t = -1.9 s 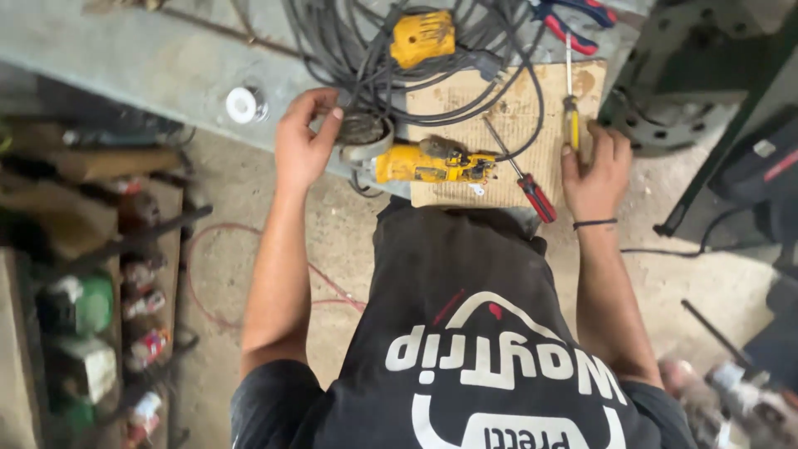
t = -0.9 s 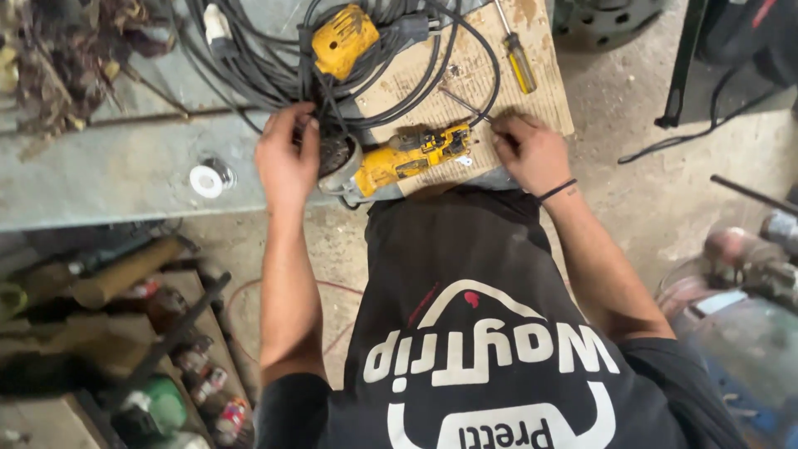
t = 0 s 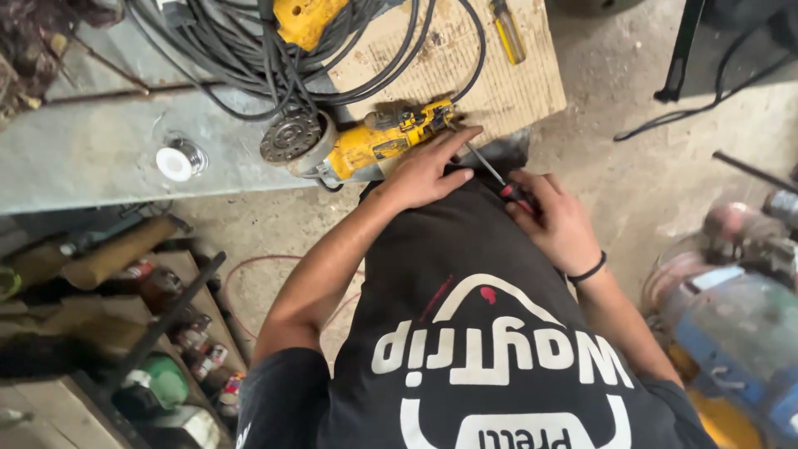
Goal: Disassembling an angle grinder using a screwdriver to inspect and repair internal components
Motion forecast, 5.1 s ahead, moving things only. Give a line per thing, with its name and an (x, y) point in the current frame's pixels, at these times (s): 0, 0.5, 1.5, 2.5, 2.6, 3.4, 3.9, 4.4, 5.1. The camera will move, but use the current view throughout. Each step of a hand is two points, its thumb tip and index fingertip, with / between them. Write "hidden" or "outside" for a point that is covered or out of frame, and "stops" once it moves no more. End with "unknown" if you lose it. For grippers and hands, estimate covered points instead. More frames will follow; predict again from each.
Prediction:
yellow angle grinder: (358, 145) (358, 145) (358, 145) (358, 145) (354, 146) (353, 146) (353, 146) (358, 138) (331, 156)
red-handled screwdriver: (504, 185) (357, 35) (201, 2) (212, 15) stops
yellow-handled screwdriver: (501, 12) (505, 30) (493, 125) (490, 179) (484, 177) (475, 170) (476, 167) (495, 166) (522, 131)
left hand: (471, 174)/(482, 124) (357, 45)/(344, 47) (251, 21)/(248, 10) (411, 125)/(428, 101) (445, 159)/(465, 130) (448, 163)/(468, 124) (448, 166)/(470, 123) (420, 128)/(433, 112) (426, 152)/(427, 97)
right hand: (508, 208)/(513, 176) (513, 59)/(533, 28) (500, 151)/(510, 137) (504, 205)/(505, 181) (498, 204)/(501, 177) (481, 204)/(487, 169) (485, 191)/(490, 166) (508, 189)/(509, 159) (552, 148)/(547, 118)

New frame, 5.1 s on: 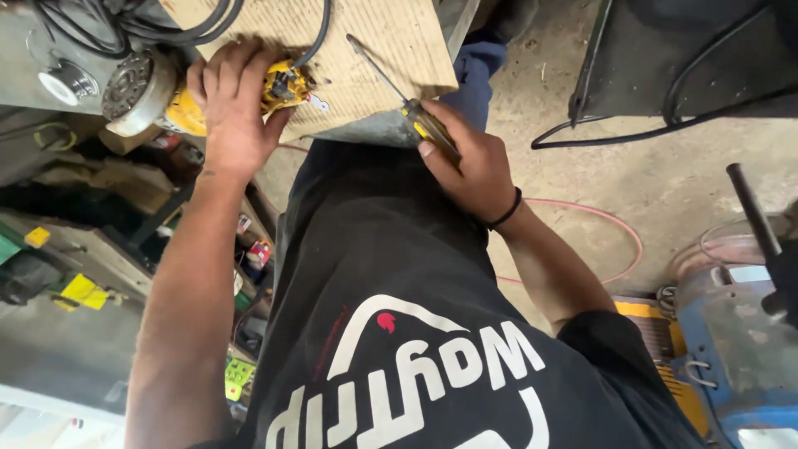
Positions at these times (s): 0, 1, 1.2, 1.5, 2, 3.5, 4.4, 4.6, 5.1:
yellow angle grinder: (199, 102) (213, 99) (219, 93) (225, 90) (219, 88) (229, 95) (205, 98) (211, 96) (219, 97)
yellow-handled screwdriver: (410, 107) (397, 107) (371, 143) (334, 168) (316, 172) (318, 165) (230, 167) (241, 147) (254, 133)
black grinder power cord: (325, 22) (325, 22) (325, 22) (325, 22) (325, 22) (325, 22) (325, 22) (325, 22) (348, 22)
left hand: (292, 116)/(272, 52) (303, 113)/(276, 52) (296, 110)/(263, 43) (279, 125)/(256, 70) (264, 117)/(270, 100) (293, 122)/(299, 107) (239, 138)/(251, 124) (246, 121)/(239, 103) (245, 101)/(249, 90)
right hand: (427, 144)/(429, 101) (409, 150)/(415, 109) (380, 178)/(392, 140) (337, 207)/(349, 179) (322, 211)/(334, 180) (324, 204)/(334, 172) (253, 178)/(242, 148) (330, 54)/(335, 73) (321, 45)/(336, 48)

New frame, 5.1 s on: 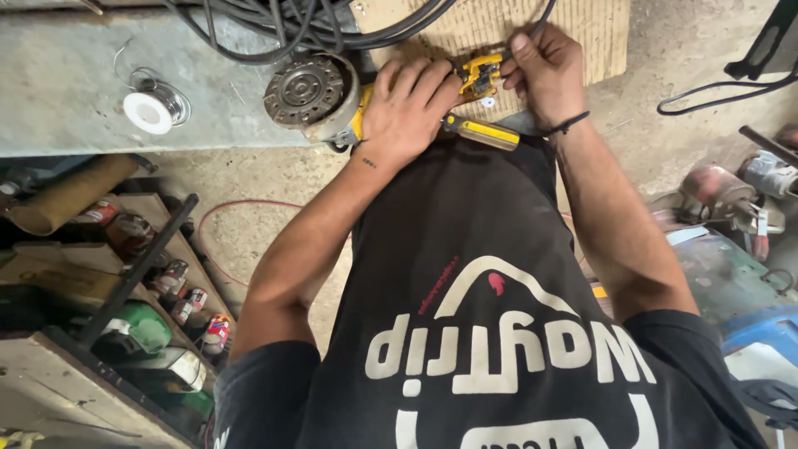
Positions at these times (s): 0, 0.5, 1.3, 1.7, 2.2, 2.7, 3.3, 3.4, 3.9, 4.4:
yellow angle grinder: (374, 102) (380, 100) (384, 99) (391, 101) (384, 111) (377, 114) (374, 113) (374, 114) (390, 99) (404, 93)
yellow-handled screwdriver: (451, 123) (454, 124) (452, 123) (455, 119) (452, 111) (448, 110) (447, 108) (447, 109) (233, 94) outside
black grinder power cord: (544, 17) (548, 22) (548, 35) (546, 26) outside outside outside outside outside outside
left hand: (449, 92)/(455, 80) (451, 90)/(456, 79) (455, 97)/(456, 82) (455, 94)/(461, 80) (439, 97)/(453, 80) (437, 99)/(449, 80) (435, 99)/(447, 80) (435, 98)/(447, 82) (253, 111)/(249, 84) (168, 40)/outside
right hand: (511, 39)/(510, 45) (514, 40)/(513, 51) (527, 35)/(515, 50) (497, 64)/(501, 66) (490, 65)/(493, 63) (492, 64)/(496, 58) (493, 63)/(497, 55) (494, 63)/(496, 55) (498, 64)/(501, 57) (511, 64)/(517, 73)

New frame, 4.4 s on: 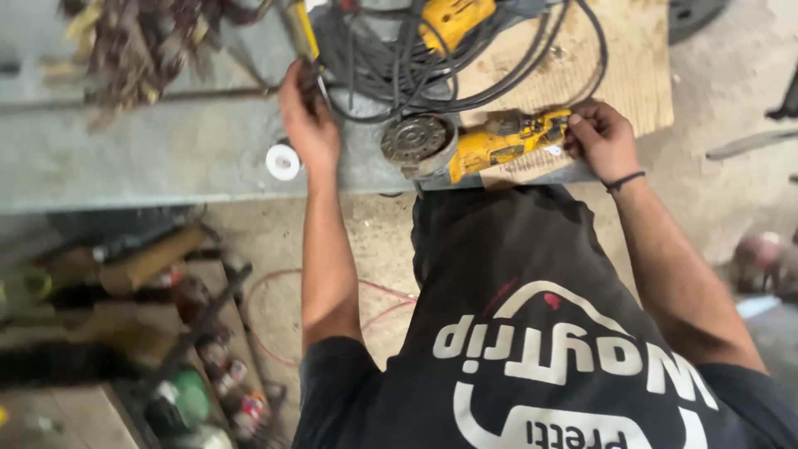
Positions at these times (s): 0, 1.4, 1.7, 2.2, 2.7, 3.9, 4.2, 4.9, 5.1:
yellow angle grinder: (476, 146) (721, 207) outside outside (695, 338) (747, 397) (654, 411) outside outside
yellow-handled screwdriver: (312, 56) (392, 192) stops
yellow plastic grinder handle cover: (455, 20) (455, 20) (455, 20) (455, 20) (424, 30) outside outside outside outside
black grinder power cord: (602, 52) (761, 245) (761, 245) (761, 245) (513, 267) outside outside outside outside
left hand: (313, 100)/(299, 61) (443, 103)/(405, 57) (387, 42)/(351, 12) (409, 66)/(423, 46) (370, 26)/(368, 3) outside outside outside outside
right hand: (572, 117)/(577, 124) (727, 165)/(655, 168) outside outside (765, 389)/(751, 314) (769, 432)/(724, 373) (697, 434)/(641, 393) outside outside

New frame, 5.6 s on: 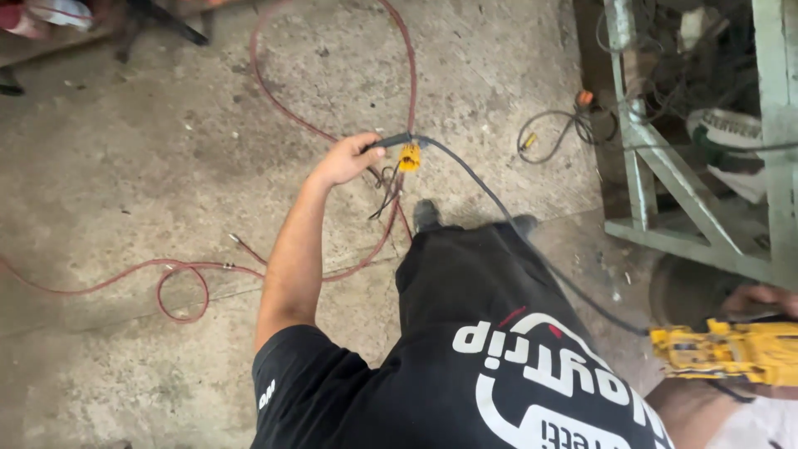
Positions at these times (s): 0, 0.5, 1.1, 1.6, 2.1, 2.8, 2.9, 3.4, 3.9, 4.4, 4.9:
yellow angle grinder: (742, 352) (750, 371) outside outside outside outside outside outside outside outside outside
yellow plastic grinder handle cover: (409, 157) (402, 167) (504, 183) (500, 172) stops
black grinder power cord: (496, 202) (544, 159) (614, 179) (768, 225) outside outside outside outside (736, 222) hidden hidden
left hand: (384, 153)/(380, 157) (418, 147)/(420, 134) (483, 154)/(477, 150) (635, 217)/(626, 217) (687, 215)/(683, 204) (683, 238)/(680, 232) (700, 235)/(696, 231) (720, 219)/(713, 208) (637, 161)/(633, 160) outside outside
right hand: outside (793, 296)/outside outside outside outside outside outside outside outside outside outside

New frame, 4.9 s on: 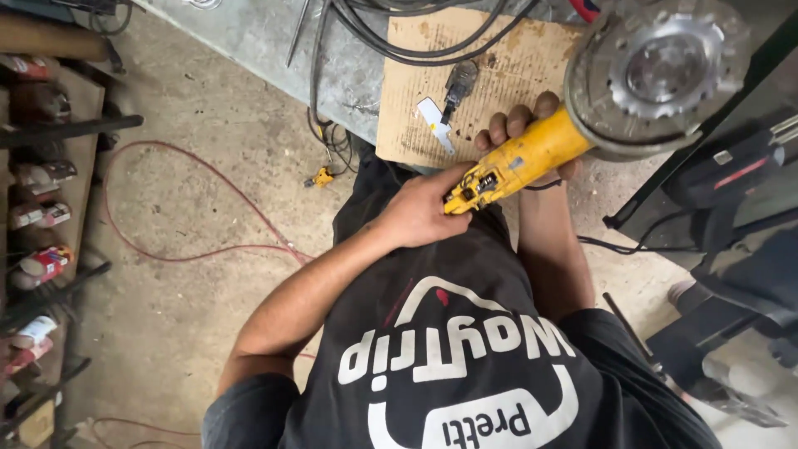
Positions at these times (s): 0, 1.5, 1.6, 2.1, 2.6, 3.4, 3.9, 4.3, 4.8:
yellow angle grinder: (561, 135) (529, 154) (524, 146) (509, 111) (504, 97) (514, 110) (505, 118) (509, 128) (505, 121)
left hand: (472, 219)/(480, 162) (446, 214)/(449, 181) (448, 211)/(449, 180) (423, 181)/(431, 130) (451, 183)/(438, 113) (437, 185)/(447, 128) (434, 186)/(446, 127) (439, 197)/(447, 138) (441, 187)/(447, 142)
right hand: (576, 181)/(549, 123) (540, 164)/(523, 134) (535, 151)/(514, 127) (500, 116)/(486, 109) (504, 108)/(486, 80) (534, 122)/(508, 82) (524, 126)/(493, 101) (525, 138)/(497, 103) (522, 129)/(491, 101)

